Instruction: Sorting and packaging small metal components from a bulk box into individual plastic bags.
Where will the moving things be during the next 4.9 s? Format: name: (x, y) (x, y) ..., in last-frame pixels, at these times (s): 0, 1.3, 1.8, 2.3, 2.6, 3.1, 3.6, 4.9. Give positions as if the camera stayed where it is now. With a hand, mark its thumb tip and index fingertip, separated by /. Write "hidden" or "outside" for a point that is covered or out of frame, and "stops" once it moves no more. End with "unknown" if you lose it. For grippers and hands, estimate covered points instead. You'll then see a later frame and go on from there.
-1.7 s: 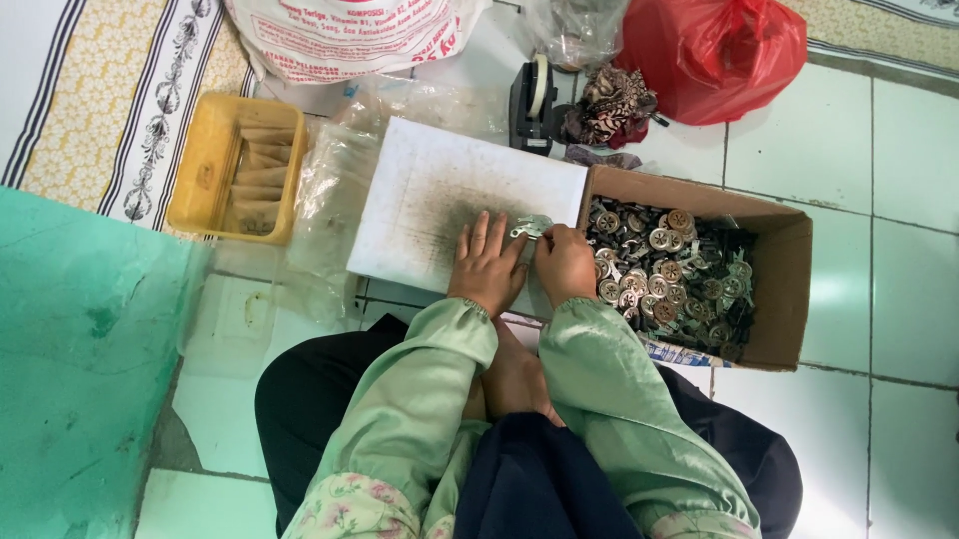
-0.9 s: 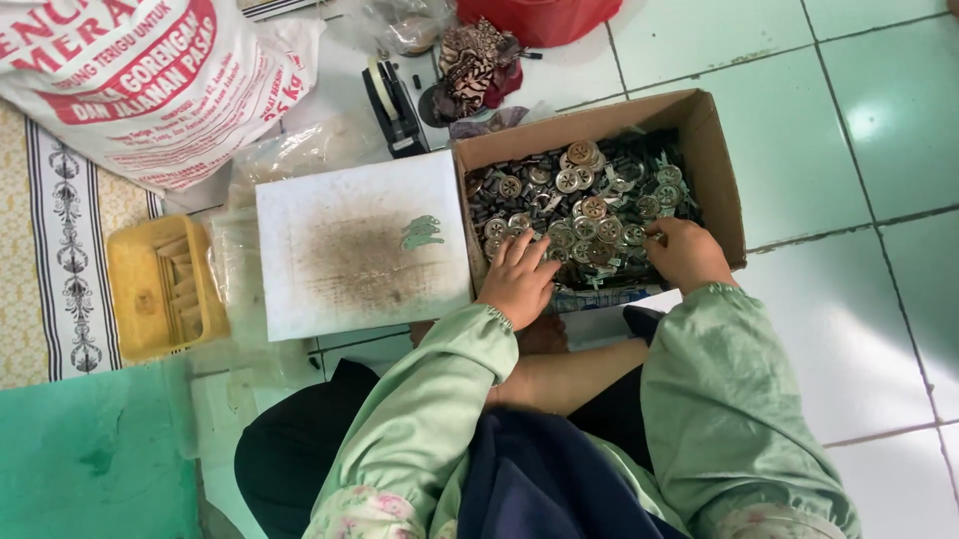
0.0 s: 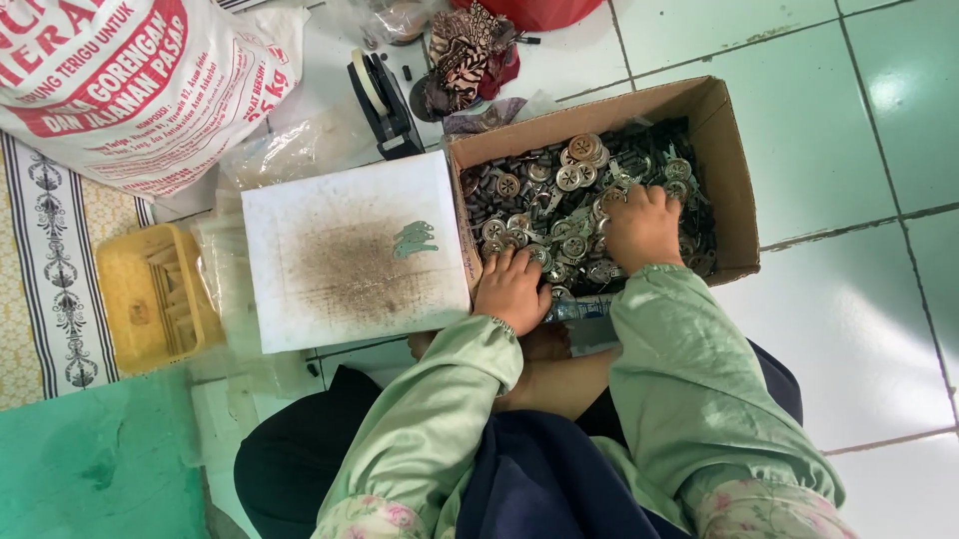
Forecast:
flat silver metal lever: hidden hidden hidden hidden hidden hidden (517, 250) (436, 255)
left hand: (548, 287)/(536, 268) (413, 279)/(407, 255) (404, 284)/(402, 263) (411, 287)/(412, 264) (539, 290)/(541, 266) (562, 288)/(550, 267) (500, 302)/(497, 270) (513, 311)/(513, 278)
right hand: (609, 225)/(613, 214) (427, 260)/(422, 255) (421, 260)/(416, 255) (467, 258)/(461, 251) (570, 233)/(565, 224) (552, 230)/(550, 222) (523, 250)/(525, 241) (527, 299)/(525, 278)

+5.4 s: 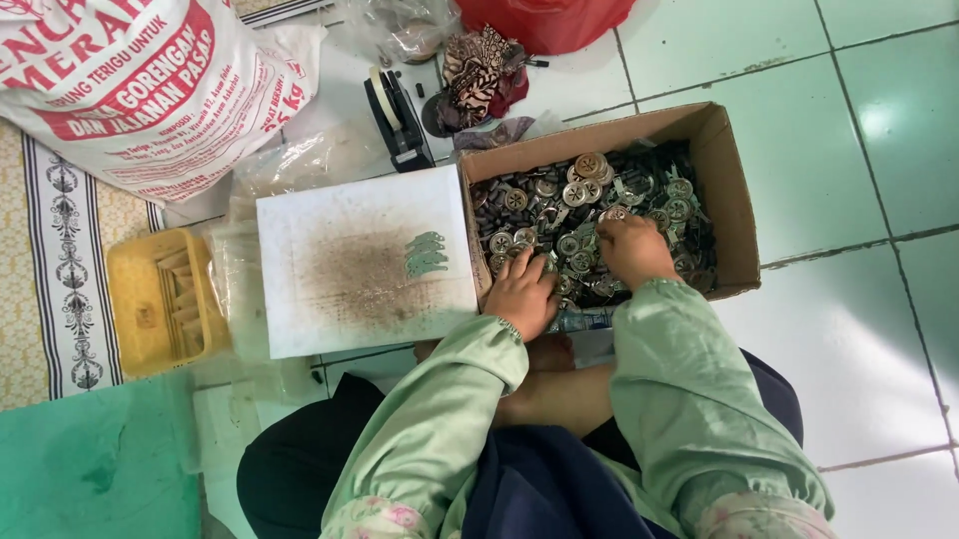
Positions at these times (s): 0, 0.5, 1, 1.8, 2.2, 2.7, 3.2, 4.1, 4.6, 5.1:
flat silver metal lever: hidden hidden hidden (499, 267) (434, 263) (437, 270) (438, 279) stops
left hand: (559, 296)/(552, 279) (560, 297)/(557, 271) (557, 298)/(554, 274) (457, 306)/(463, 289) (402, 310)/(393, 289) (409, 307)/(406, 287) (541, 294)/(546, 276) (530, 289)/(528, 275) (526, 293)/(527, 278) (522, 295)/(522, 289)
right hand: (607, 243)/(604, 230) (593, 232)/(589, 222) (589, 237)/(587, 227) (499, 284)/(496, 272) (421, 283)/(412, 273) (423, 284)/(415, 278) (585, 241)/(584, 230) (568, 231)/(568, 229) (553, 239)/(555, 239) (583, 241)/(583, 237)

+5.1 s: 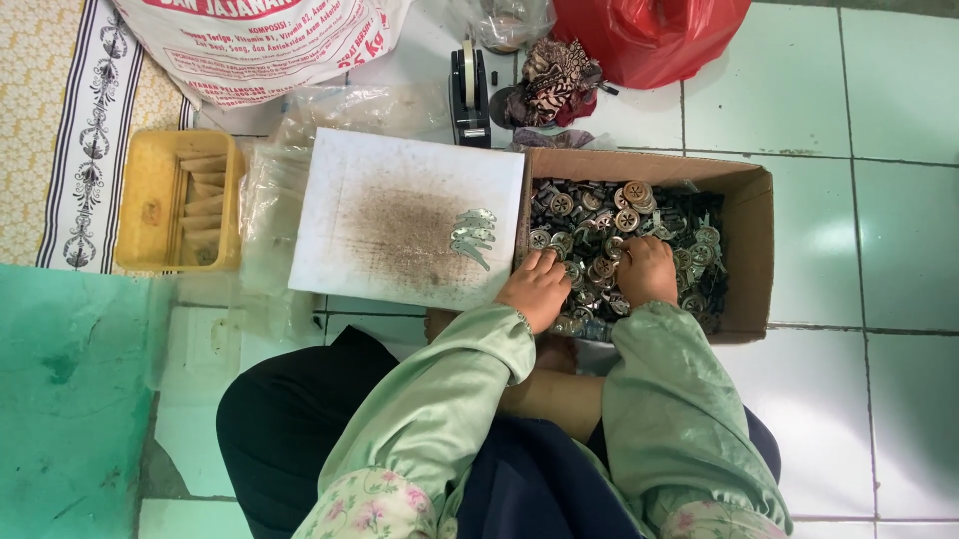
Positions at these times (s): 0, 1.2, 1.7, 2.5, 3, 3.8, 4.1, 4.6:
flat silver metal lever: hidden hidden (534, 253) (478, 254) (485, 254) stops
left hand: (559, 290)/(559, 285) (553, 285)/(558, 265) (498, 269)/(505, 249) (462, 272)/(461, 253) (479, 281)/(479, 265) (643, 361)/(631, 343) (648, 353)/(629, 339) (620, 338)/(624, 317)
right hand: (626, 255)/(625, 251) (611, 252)/(618, 249) (545, 257)/(545, 250) (482, 263)/(481, 258) (574, 297)/(570, 287) (672, 293)/(683, 291) (665, 289)/(684, 293) (681, 280)/(680, 277)

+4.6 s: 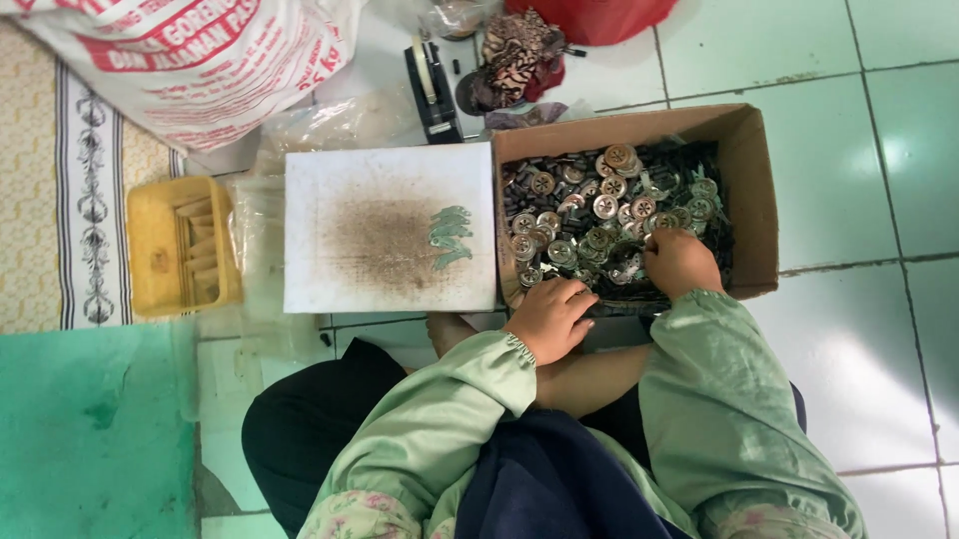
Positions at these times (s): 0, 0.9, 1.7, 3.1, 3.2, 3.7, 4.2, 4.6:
flat silver metal lever: (644, 247) (439, 257) (446, 258) hidden hidden hidden hidden hidden
flat silver metal lever: hidden hidden (610, 281) (467, 267) (438, 269) (440, 267) (448, 269) (448, 269)
left hand: (590, 320)/(593, 298) (435, 277)/(424, 260) (566, 314)/(569, 292) (439, 297)/(437, 277) (424, 293)/(422, 269) (443, 290)/(433, 269) (504, 321)/(501, 295) (588, 342)/(576, 329)
right hand: (653, 252)/(653, 248) (461, 258)/(455, 248) (618, 291)/(616, 279) (478, 266)/(473, 257) (459, 267)/(454, 261) (449, 270)/(444, 265) (569, 289)/(575, 273) (609, 331)/(613, 322)

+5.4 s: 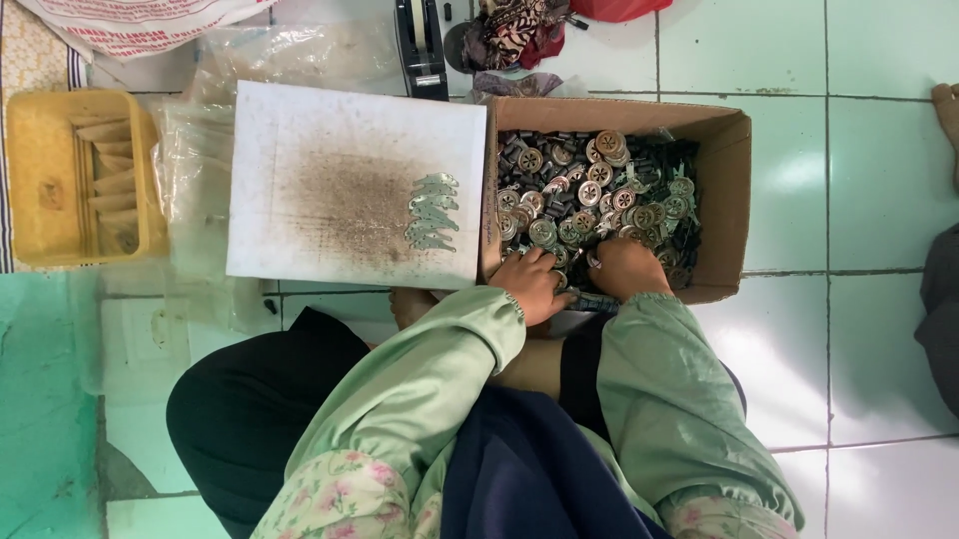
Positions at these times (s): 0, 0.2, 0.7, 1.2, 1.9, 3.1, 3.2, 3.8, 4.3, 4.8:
flat silver metal lever: hidden hidden (570, 252) (431, 245) (437, 262) (456, 267) (456, 267) hidden hidden hidden
flat silver metal lever: hidden hidden hidden hidden hidden hidden (656, 261) (490, 258) (458, 251) (454, 241)
left hand: (573, 295)/(553, 280) (571, 295)/(552, 277) (544, 284)/(547, 253) (404, 271)/(401, 244) (421, 270)/(418, 251) (592, 331)/(598, 302) (597, 336)/(607, 306) (436, 258)/(436, 236) stops
right hand: (593, 269)/(606, 262) (606, 261)/(612, 258) (580, 261)/(582, 252) (451, 250)/(439, 247) (442, 277)/(431, 262) (638, 269)/(645, 260) (657, 267)/(662, 253) (500, 262)/(497, 249) (476, 254)/(473, 240) (476, 235)/(477, 230)

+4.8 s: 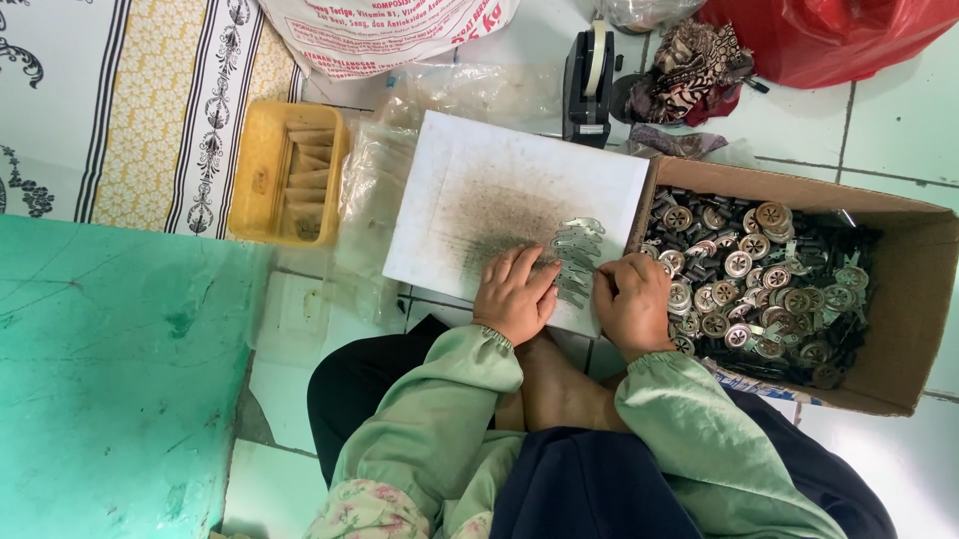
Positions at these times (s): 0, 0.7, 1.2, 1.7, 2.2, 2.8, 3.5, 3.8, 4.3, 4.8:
small clear plastic bag: hidden hidden hidden hidden hidden hidden (384, 217) (386, 218) (355, 316) (400, 420)
left hand: (555, 285)/(559, 263) (556, 284)/(559, 262) (554, 285)/(558, 263) (547, 289)/(548, 279) (518, 382)/(516, 366) (378, 326)/(369, 331) (381, 282)/(380, 254) (388, 273)/(389, 254) (367, 335)/(385, 302) (377, 343)/(376, 340)
right hand: (598, 273)/(601, 269) (594, 269)/(596, 270) (592, 272)/(589, 264) (585, 317)/(587, 307) (569, 350)/(576, 324) (428, 342)/(420, 337) (391, 162)/(414, 142) (393, 161)/(403, 156) (361, 342)/(360, 351) (419, 514)/(416, 520)

